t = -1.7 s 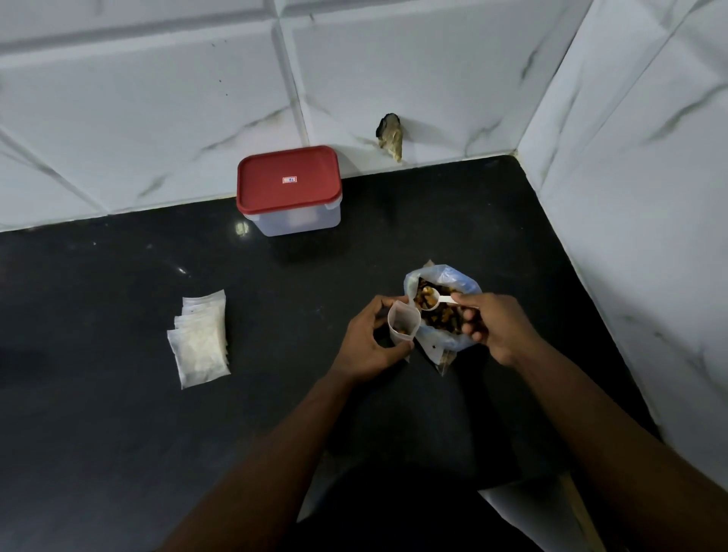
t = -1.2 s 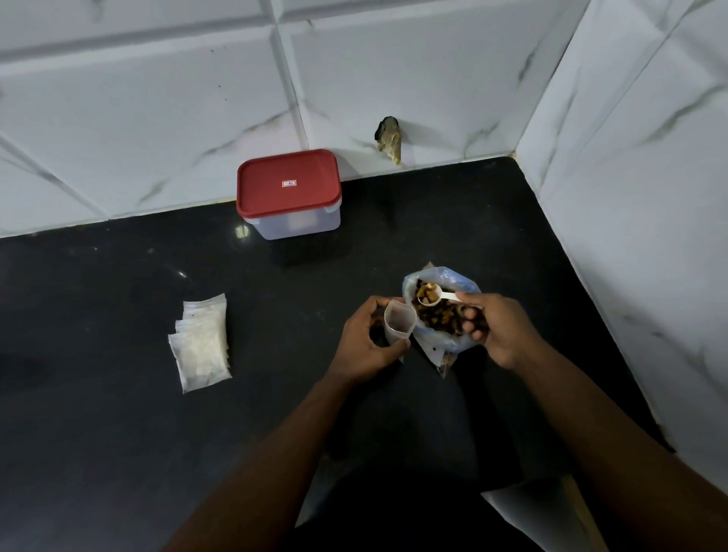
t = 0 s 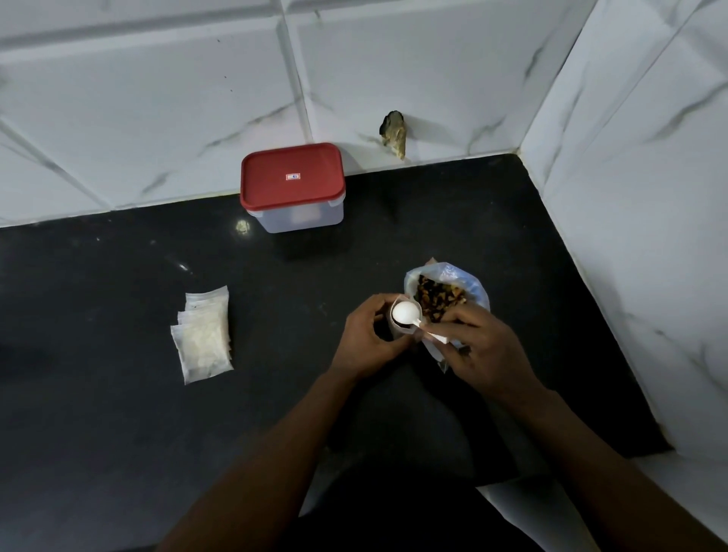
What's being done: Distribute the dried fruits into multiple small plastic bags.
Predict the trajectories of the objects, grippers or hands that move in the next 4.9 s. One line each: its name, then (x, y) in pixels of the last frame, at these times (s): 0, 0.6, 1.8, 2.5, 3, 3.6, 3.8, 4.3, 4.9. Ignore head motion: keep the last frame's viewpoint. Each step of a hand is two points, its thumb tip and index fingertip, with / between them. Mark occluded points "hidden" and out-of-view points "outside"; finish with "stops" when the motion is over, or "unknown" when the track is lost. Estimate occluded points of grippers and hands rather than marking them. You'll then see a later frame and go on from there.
white plastic measuring spoon: (419, 323) (475, 297) (447, 309) (448, 292) (412, 330) (451, 296) (463, 293) (443, 302) (444, 302)
left hand: (420, 332)/(407, 299) (415, 341)/(404, 307) (412, 350)/(410, 321) (417, 341)/(408, 308) (417, 342)/(406, 307) (414, 345)/(406, 309) (412, 345)/(403, 307) (411, 346)/(407, 313) (412, 347)/(409, 314)
right hand: (431, 336)/(424, 322) (486, 299)/(483, 296) (460, 304)/(456, 305) (467, 288)/(458, 288) (426, 343)/(416, 330) (470, 299)/(464, 292) (470, 295)/(468, 288) (447, 305)/(442, 299) (452, 297)/(449, 295)

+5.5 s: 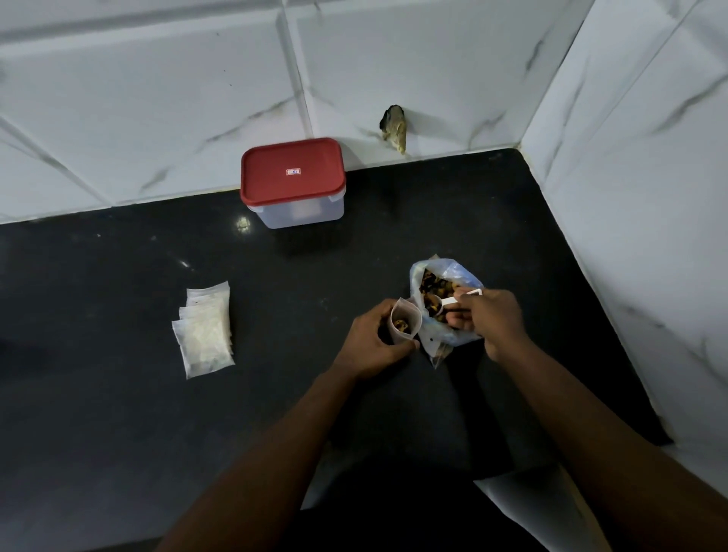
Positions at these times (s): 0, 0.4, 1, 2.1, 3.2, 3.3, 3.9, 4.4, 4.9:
white plastic measuring spoon: (445, 302) (455, 296) (438, 292) (426, 316) (440, 296) (435, 297) (433, 310) stops
small clear zip bag: (405, 321) (400, 321) (402, 322) (405, 323) (405, 325) (404, 325) (398, 332) (365, 336) (317, 366)
left hand: (414, 342)/(411, 306) (410, 340)/(407, 306) (415, 337)/(405, 298) (420, 339)/(408, 300) (406, 344)/(405, 306) (405, 340)/(406, 306) (395, 330)/(393, 315) (373, 322)/(365, 320) (330, 323)/(338, 323)
right hand: (460, 294)/(454, 292) (469, 290)/(471, 280) (456, 288)/(453, 278) (439, 331)/(435, 316) (441, 302)/(441, 291) (434, 305)/(434, 294) (415, 334)/(422, 298) (394, 312)/(387, 305) (357, 324)/(356, 291)

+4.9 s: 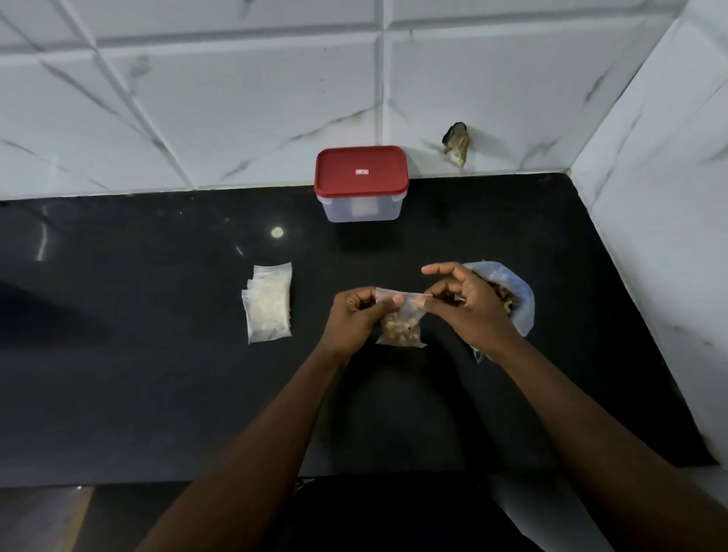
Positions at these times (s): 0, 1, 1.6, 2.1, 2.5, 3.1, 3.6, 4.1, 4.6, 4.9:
small clear zip bag: (402, 319) (340, 320) (337, 290) (338, 278) stops
small clear zip bag: (266, 314) (266, 314) (266, 314) (266, 314) (266, 314) (266, 314) (276, 314) (283, 309) (316, 301) (344, 302)
left hand: (394, 300)/(399, 303) (325, 299)/(337, 308) (318, 273)/(323, 276) (317, 263)/(322, 263) (315, 262)/(316, 252) (295, 283)/(294, 275) (245, 309)/(231, 297) (249, 295)/(247, 282) (324, 313)/(307, 271) (362, 322)/(344, 274)
right hand: (421, 302)/(423, 272) (351, 304)/(357, 288) (344, 273)/(354, 263) (347, 259)/(352, 252) (352, 255)/(357, 244) (314, 278)/(314, 269) (269, 305)/(281, 290) (277, 283)/(282, 286) (318, 294)/(318, 290) (350, 300)/(353, 294)

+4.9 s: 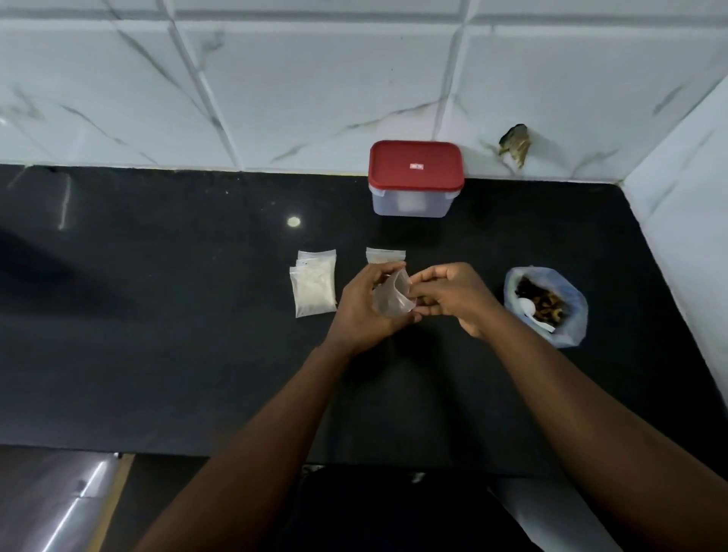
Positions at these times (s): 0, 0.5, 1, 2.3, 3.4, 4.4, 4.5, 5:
white plastic measuring spoon: (532, 315) hidden hidden (559, 299) (549, 313) (528, 311) stops
small clear zip bag: (392, 295) (455, 310) (496, 308) (500, 311) (499, 327) stops
left hand: (418, 316)/(401, 267) (478, 326)/(474, 285) (525, 323)/(516, 294) (524, 329)/(511, 299) (520, 346)/(507, 317) (518, 351)/(510, 320) stops
right hand: (407, 293)/(409, 287) (462, 306)/(470, 291) (495, 305)/(497, 295) (583, 306)/(581, 295) (574, 308)/(566, 307) (557, 317)/(548, 314) stops

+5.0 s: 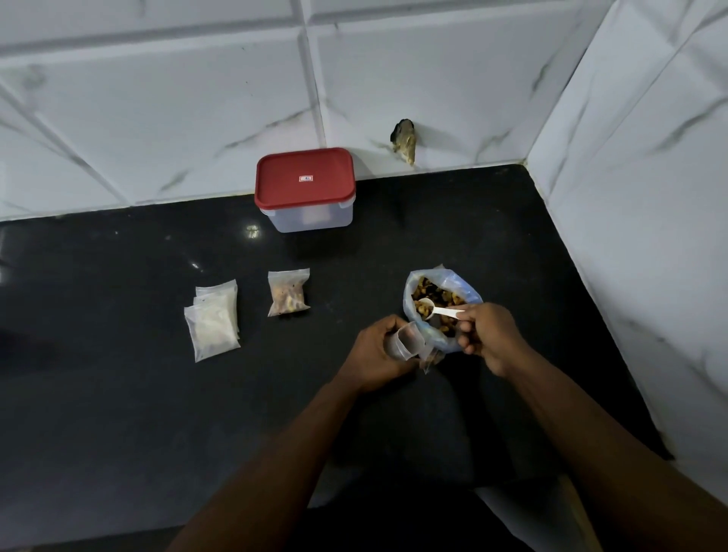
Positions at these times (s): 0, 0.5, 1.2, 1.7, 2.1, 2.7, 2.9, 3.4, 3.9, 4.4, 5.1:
white plastic measuring spoon: (438, 310) (452, 300) (407, 324) (434, 306) (459, 299) (436, 305) (442, 319) (440, 317) (444, 315) (455, 307) (418, 330)
small clear zip bag: (405, 343) (395, 324) (393, 325) (393, 326) (394, 324) (398, 321) (397, 321) (402, 327) (402, 329) stops
left hand: (420, 362)/(415, 329) (417, 341)/(402, 310) (417, 342)/(404, 314) (417, 345)/(405, 314) (416, 342)/(403, 314) (422, 341)/(408, 311) (422, 342)/(408, 311) (418, 350)/(409, 317) (416, 350)/(409, 317) (419, 347)/(405, 308) (424, 349)/(405, 321)
right hand: (463, 316)/(449, 316) (476, 315)/(461, 308) (435, 333)/(410, 316) (462, 319)/(444, 309) (476, 305)/(468, 301) (443, 313)/(435, 304) (450, 322)/(442, 320) (451, 315)/(445, 319) (460, 315)/(450, 314) (472, 309)/(460, 311) (427, 327)/(418, 322)

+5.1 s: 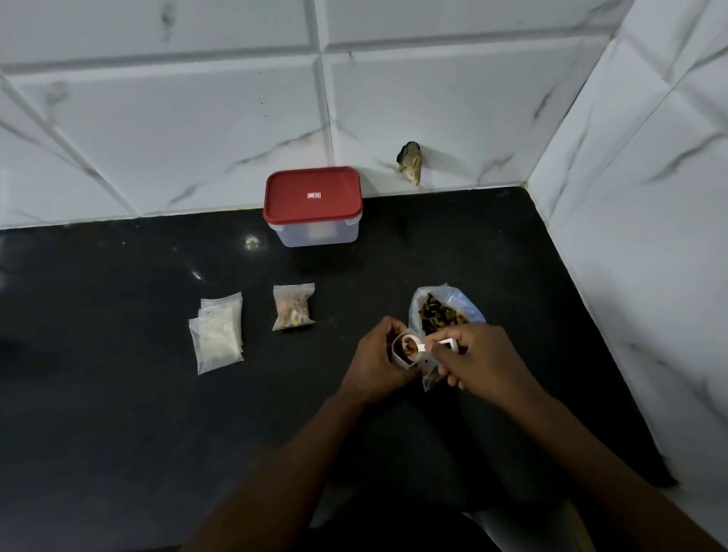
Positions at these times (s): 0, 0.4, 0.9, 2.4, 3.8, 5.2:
white plastic measuring spoon: (423, 347) (420, 347) (448, 329) (448, 335) (446, 326) (430, 339)
right hand: (432, 345)/(423, 339) (433, 354)/(420, 340) (469, 335)/(458, 332) (453, 336)/(448, 332) (456, 328)/(447, 327) (444, 352)/(435, 335)

